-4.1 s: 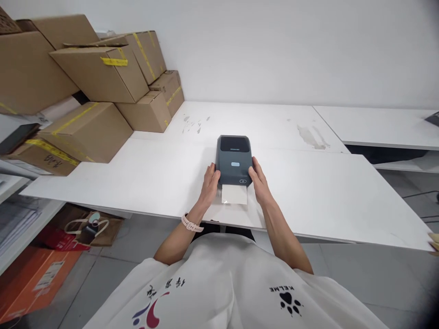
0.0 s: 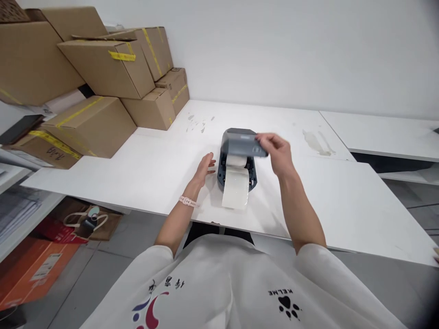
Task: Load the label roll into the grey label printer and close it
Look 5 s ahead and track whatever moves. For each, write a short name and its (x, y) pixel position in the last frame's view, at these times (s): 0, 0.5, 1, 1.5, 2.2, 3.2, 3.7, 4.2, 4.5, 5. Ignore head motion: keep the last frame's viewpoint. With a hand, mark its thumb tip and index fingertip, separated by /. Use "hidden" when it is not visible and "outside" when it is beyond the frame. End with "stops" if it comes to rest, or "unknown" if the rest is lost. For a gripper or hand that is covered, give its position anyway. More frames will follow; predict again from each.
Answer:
grey label printer: (239, 154) (239, 163) (238, 163) (238, 163) (241, 153) (239, 144) (237, 142) (239, 137) (237, 147) (237, 148)
white label roll: (236, 163) (236, 163) (239, 200) (240, 167) (240, 167) (240, 167) (240, 167) (234, 157) (271, 151) (273, 165)
left hand: (212, 153)/(213, 153) (232, 165)/(229, 162) (230, 190)/(225, 195) (223, 185)/(219, 192) (218, 154)/(221, 145) (223, 163)/(222, 160) stops
right hand: (261, 138)/(255, 139) (247, 171)/(252, 158) (248, 172)/(250, 159) (240, 165)/(257, 146) (272, 156)/(266, 142) (243, 120)/(277, 74) (243, 115)/(256, 89) (234, 166)/(226, 139) (266, 160)/(269, 135) (266, 175)/(280, 156)

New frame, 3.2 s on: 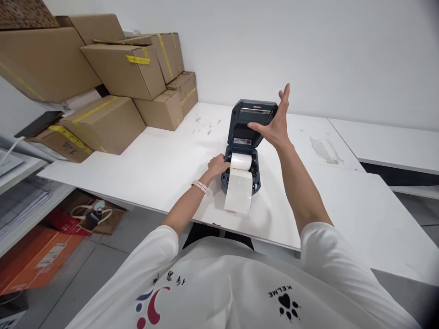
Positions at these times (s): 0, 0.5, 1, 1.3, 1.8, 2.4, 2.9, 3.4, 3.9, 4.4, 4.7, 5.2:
grey label printer: (244, 148) (242, 145) (245, 141) (242, 151) (242, 152) (244, 138) (243, 143) (242, 145) (242, 148) (244, 151) (243, 165) (243, 165)
white label roll: (241, 162) (241, 162) (239, 160) (276, 156) (277, 170) (249, 154) (240, 162) stops
left hand: (227, 166)/(227, 163) (227, 166)/(227, 161) (227, 165)/(226, 161) (227, 165)/(227, 161) (227, 165)/(227, 161) (227, 165)/(226, 161) (227, 165)/(226, 161) (227, 164)/(227, 161) (228, 165)/(227, 161) (218, 157)/(217, 158) (231, 164)/(222, 159) (235, 170)/(232, 166)
right hand: (250, 125)/(285, 81) (249, 120)/(264, 96) (238, 169)/(231, 142) (270, 165)/(275, 141) (269, 180)/(285, 162) (250, 165)/(250, 145) (243, 167)/(238, 155) (237, 175)/(231, 170) (275, 127)/(279, 113) (291, 131)/(268, 127) (253, 171)/(264, 159) (253, 174)/(257, 164)

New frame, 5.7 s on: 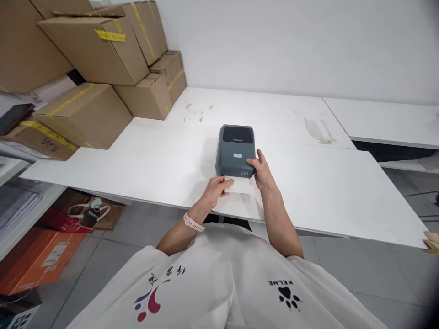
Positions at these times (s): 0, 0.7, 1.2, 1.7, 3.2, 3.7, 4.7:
grey label printer: (236, 151) (236, 152) (236, 133) (238, 125) (235, 135) (235, 129) (236, 130)
white label roll: (237, 186) (236, 186) (236, 186) (233, 148) (256, 138) (234, 147) (235, 148)
left hand: (237, 181)/(226, 187) (219, 160)/(217, 153) (219, 143)/(216, 136) (222, 151)/(220, 147) stops
right hand: (246, 158)/(256, 147) (253, 158)/(257, 149) (260, 116)/(270, 101) (232, 146)/(230, 132) (249, 144)/(252, 129) (233, 154)/(232, 140) (283, 87)/(260, 84)

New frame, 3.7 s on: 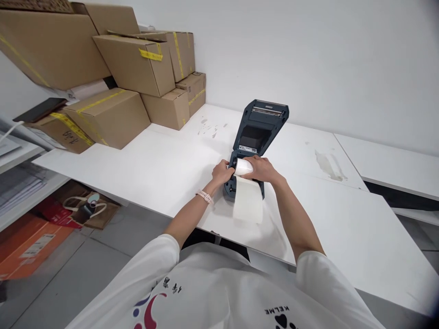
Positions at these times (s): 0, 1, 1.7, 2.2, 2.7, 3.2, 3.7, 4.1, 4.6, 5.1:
grey label printer: (248, 151) (250, 154) (248, 174) (247, 174) (247, 174) (249, 174) (252, 155) (252, 148) (250, 149) (248, 159)
white label roll: (245, 168) (246, 169) (246, 169) (241, 210) (243, 209) (242, 211) (242, 211) (248, 170) (255, 167) (281, 181)
left hand: (232, 170)/(230, 166) (235, 170)/(230, 166) (242, 178)/(238, 171) (239, 203)/(234, 206) (234, 199)/(226, 210) (232, 186)/(226, 174) (231, 168)/(225, 156) (231, 170)/(230, 167) stops
right hand: (243, 175)/(243, 161) (306, 124)/(281, 116) (256, 182)/(260, 169) (257, 182)/(262, 169) (250, 177)/(270, 163) (268, 189)/(268, 177) (281, 134)/(289, 124) (247, 157)/(249, 147) (252, 176)/(251, 152) (276, 182)/(285, 168)

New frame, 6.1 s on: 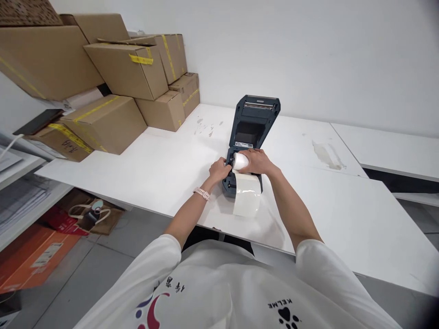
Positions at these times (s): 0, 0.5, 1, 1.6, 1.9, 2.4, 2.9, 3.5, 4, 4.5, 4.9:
grey label printer: (247, 144) (246, 150) (247, 152) (246, 168) (246, 169) (245, 167) (245, 169) (250, 152) (247, 147) (246, 146) (245, 154)
white label roll: (242, 162) (243, 165) (243, 165) (243, 165) (243, 165) (241, 205) (244, 165) (244, 165) (244, 165) (244, 163) (281, 169)
left hand: (228, 167)/(227, 163) (228, 168)/(228, 164) (228, 163)/(228, 166) (240, 173)/(237, 166) (239, 174)/(235, 169) (247, 204)/(232, 209) (230, 182)/(225, 172) (232, 156)/(229, 146) (230, 168)/(228, 161) stops
right hand: (240, 171)/(238, 155) (270, 120)/(266, 117) (296, 124)/(269, 124) (253, 177)/(258, 165) (254, 177)/(260, 164) (253, 176)/(266, 162) (249, 173)/(265, 156) (278, 140)/(282, 127) (247, 143)/(253, 127) (238, 172)/(235, 156) (276, 173)/(281, 156)

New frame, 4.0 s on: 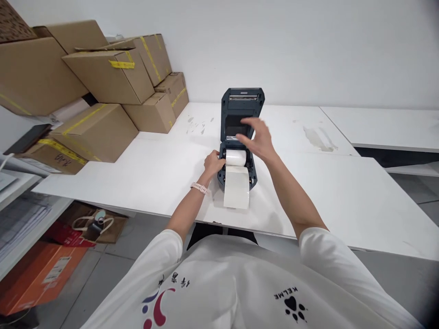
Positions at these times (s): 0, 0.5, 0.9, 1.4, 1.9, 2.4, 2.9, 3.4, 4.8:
grey label printer: (237, 140) (236, 138) (237, 146) (236, 147) (235, 145) (236, 138) (235, 142) (236, 142) (236, 163)
white label roll: (236, 158) (235, 156) (272, 157) (270, 163) (256, 147) (235, 155) stops
left hand: (223, 162)/(221, 155) (223, 162)/(221, 155) (223, 162)/(222, 156) (223, 162)/(221, 155) (223, 162)/(221, 156) (224, 162)/(221, 156) (223, 162)/(221, 156) (225, 161)/(221, 156) (232, 180)/(225, 177)
right hand: (236, 136)/(240, 119) (231, 164)/(227, 150) (268, 161)/(271, 144) (264, 171)/(269, 154) (245, 159)/(246, 140) (237, 164)/(232, 148) (241, 139)/(238, 136) (274, 100)/(257, 96) (244, 168)/(257, 158)

